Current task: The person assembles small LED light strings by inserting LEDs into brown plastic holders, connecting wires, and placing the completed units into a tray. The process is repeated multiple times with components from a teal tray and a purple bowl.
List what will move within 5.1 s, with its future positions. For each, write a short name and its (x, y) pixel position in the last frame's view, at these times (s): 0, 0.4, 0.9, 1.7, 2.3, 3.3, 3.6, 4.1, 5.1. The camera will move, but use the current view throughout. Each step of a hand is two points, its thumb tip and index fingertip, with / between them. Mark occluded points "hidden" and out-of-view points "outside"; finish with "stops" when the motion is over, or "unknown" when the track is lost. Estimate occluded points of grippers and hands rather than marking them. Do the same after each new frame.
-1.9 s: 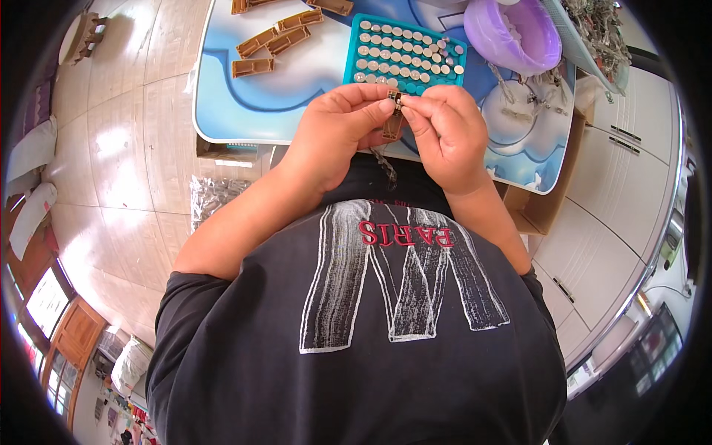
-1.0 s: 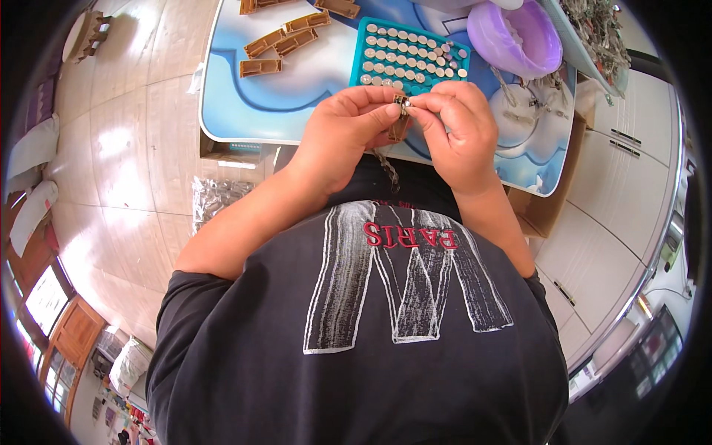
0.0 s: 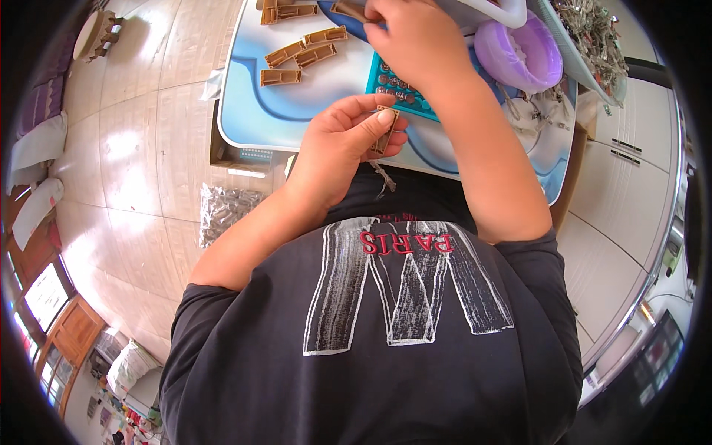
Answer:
brown plastic holder half: (383, 131) (405, 140) (414, 140) (421, 140) (421, 144) (445, 151) (459, 137) (456, 140) (431, 153)
brown plastic holder cover: (352, 10) (488, 144) (485, 141) (435, 143) (431, 145) (449, 149) (460, 136) (458, 138) (434, 150)
bundled LED wire string: (384, 178) (402, 189) (409, 187) (420, 192) (420, 192) (418, 202) hidden hidden (403, 191)
left hand: (386, 109)/(395, 102) (411, 118)/(419, 116) (415, 116)/(424, 114) (421, 118)/(439, 121) (421, 118)/(439, 122) (444, 145)/(436, 113) (449, 146)/(446, 131) (445, 145)/(440, 136) (437, 133)/(444, 136)
right hand: (376, 25)/(381, 13) (504, 121)/(500, 131) (483, 155)/(497, 124) (434, 166)/(452, 122) (435, 168)/(447, 125) (462, 137)/(451, 128) (483, 129)/(467, 121) (476, 142)/(468, 126) (520, 39)/(518, 35)

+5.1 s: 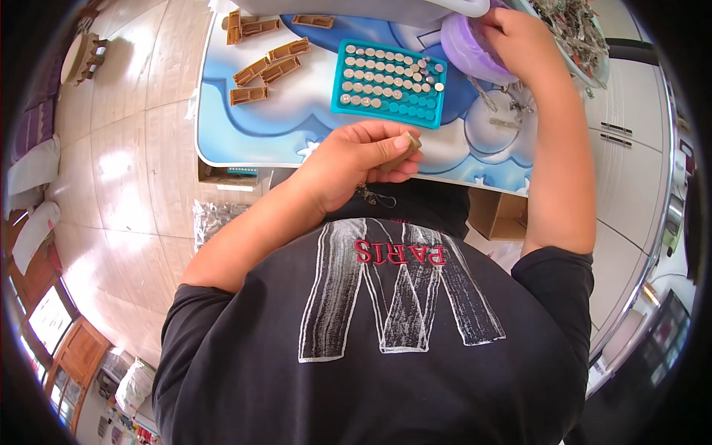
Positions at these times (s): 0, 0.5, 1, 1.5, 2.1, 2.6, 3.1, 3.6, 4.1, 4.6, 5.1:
brown plastic holder half: (399, 155) (389, 146) (392, 141) (393, 141) (393, 142) (393, 144) (394, 146) (410, 139) (450, 148) (548, 202) hidden
brown plastic holder cover: (400, 152) (390, 143) (393, 139) (394, 138) (395, 140) (394, 142) (395, 144) (410, 137) (450, 147) (548, 202) hidden
brown plastic holder half: (280, 69) (280, 69) (280, 69) (280, 69) (280, 69) (280, 69) (280, 69) (280, 69) (280, 69) (284, 69) (376, 217)
clear plastic insulating tab: hidden (422, 125) (406, 133) (408, 133) (406, 133) hidden hidden hidden hidden hidden hidden
left hand: (402, 135)/(412, 136) (383, 120)/(407, 127) (390, 113)/(409, 133) (386, 117)/(410, 128) (387, 114)/(392, 147) (386, 117)/(413, 131) (393, 120)/(411, 134) (395, 136)/(395, 126) (422, 153)/(420, 135) (277, 79)/(269, 71) (362, 212)/(361, 200)
right hand: (481, 25)/(479, 22) (437, 124)/(439, 121) (415, 139)/(420, 134) (416, 138)/(424, 134) (414, 137)/(420, 132) (411, 134)/(419, 133) (416, 137)/(423, 129) (435, 142)/(430, 124) (483, 152)/(473, 138) (555, 208)/(553, 206) (524, 132)/(530, 120)

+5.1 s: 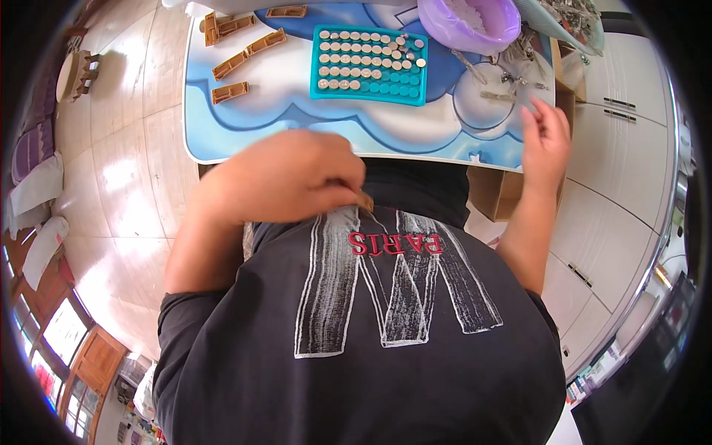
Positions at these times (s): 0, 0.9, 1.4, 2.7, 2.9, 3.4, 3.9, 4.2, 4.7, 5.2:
brown plastic holder half: (364, 201) (368, 174) (362, 167) (367, 173) (345, 136) (378, 137) (381, 132) (383, 139) (379, 138) (362, 100)
LED wire string with circuit board: (497, 96) (502, 139) (381, 187) (393, 166) (400, 221) (409, 214) (380, 187) (367, 180) (362, 180) (353, 150)
left hand: (350, 196)/(348, 184) (406, 124)/(422, 133) (399, 118)/(418, 129) (392, 114)/(394, 94) (351, 73)/(363, 53) (379, 101)/(385, 84) (369, 111)/(394, 103) (372, 115)/(399, 108) (372, 116)/(390, 109) (349, 89)/(363, 77)
right hand: (526, 111)/(532, 99) (502, 135)/(499, 125) (433, 139)/(436, 120) (423, 126)/(426, 119) (397, 159)/(397, 154) (393, 150)/(380, 148) (405, 120)/(407, 110) (401, 118)/(401, 110) (392, 122)/(394, 110) (355, 143)/(392, 101)

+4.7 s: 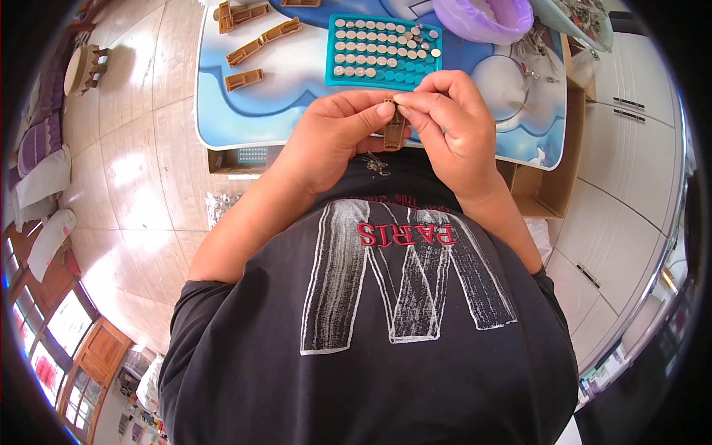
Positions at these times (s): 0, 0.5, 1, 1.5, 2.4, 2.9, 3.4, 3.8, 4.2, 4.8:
brown plastic holder half: (394, 126) (377, 88) (367, 76) (367, 83) (366, 102) (364, 101) (367, 101) stops
LED wire string with circuit board: (377, 166) (369, 135) hidden hidden (371, 153) (368, 149) stops
silver button battery: hidden hidden hidden hidden hidden hidden hidden (394, 58) (374, 88) (374, 93)
left hand: (387, 103)/(404, 98) (364, 76)/(378, 66) (349, 66)/(361, 56) (351, 66)/(364, 59) (352, 86)/(371, 77) stops
right hand: (406, 110)/(409, 98) (369, 130)/(407, 89) (386, 134)/(404, 99) (408, 123)/(411, 107) (400, 99)/(396, 83) (383, 111)/(375, 98) (403, 71)/(404, 58) (403, 68)/(404, 58) (383, 92)/(390, 84) (394, 65)/(396, 57)

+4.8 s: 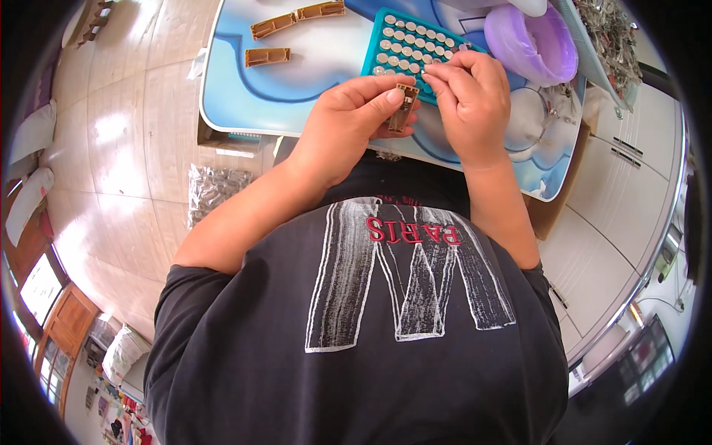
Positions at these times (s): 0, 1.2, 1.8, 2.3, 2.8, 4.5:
brown plastic holder half: (403, 108) (400, 109) (396, 113) (394, 116) (392, 112) (420, 117)
LED wire string with circuit board: (388, 157) (388, 157) (388, 159) (385, 160) (382, 157) (407, 169)
brown plastic holder half: (320, 10) (320, 10) (320, 10) (320, 10) outside (317, 6)
silver button battery: hidden (418, 79) (403, 95) hidden hidden hidden
left hand: (396, 91)/(411, 83) (392, 89)/(409, 84) (395, 89)/(408, 86) (399, 95)/(413, 98) (396, 87)/(409, 90) (417, 90)/(441, 96)
right hand: (432, 76)/(438, 70) (425, 86)/(429, 77) (409, 101)/(417, 95) (391, 31)/(381, 14) outside (429, 145)/(457, 115)

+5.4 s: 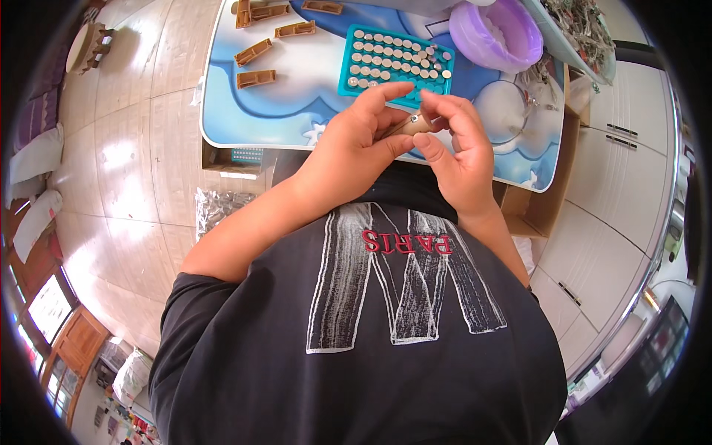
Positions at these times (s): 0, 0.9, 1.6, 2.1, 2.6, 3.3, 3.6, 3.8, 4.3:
brown plastic holder half: (409, 127) (413, 144) (410, 140) (407, 139) (408, 139) (410, 139) (406, 129) (400, 127) (399, 127)
LED wire string with circuit board: hidden (379, 177) (377, 177) (379, 177) (382, 176) (385, 175) (391, 173) stops
brown plastic holder cover: (412, 125) (414, 142) (411, 139) (408, 138) (409, 138) (411, 138) (407, 128) (401, 126) (400, 125)
clear plastic insulating tab: hidden hidden hidden hidden (502, 11) (512, 14) (495, 47) (432, 115) (417, 121)
left hand: (413, 137)/(412, 92) (411, 123)/(425, 120) stops
right hand: (410, 140)/(427, 102) (488, 73)/(490, 57) (499, 21)/(496, 13) (477, 8)/(472, 0) (511, 20)/(507, 16) (521, 19)/(520, 17) (497, 56)/(500, 50) (447, 117)/(454, 114) (428, 129)/(436, 124)

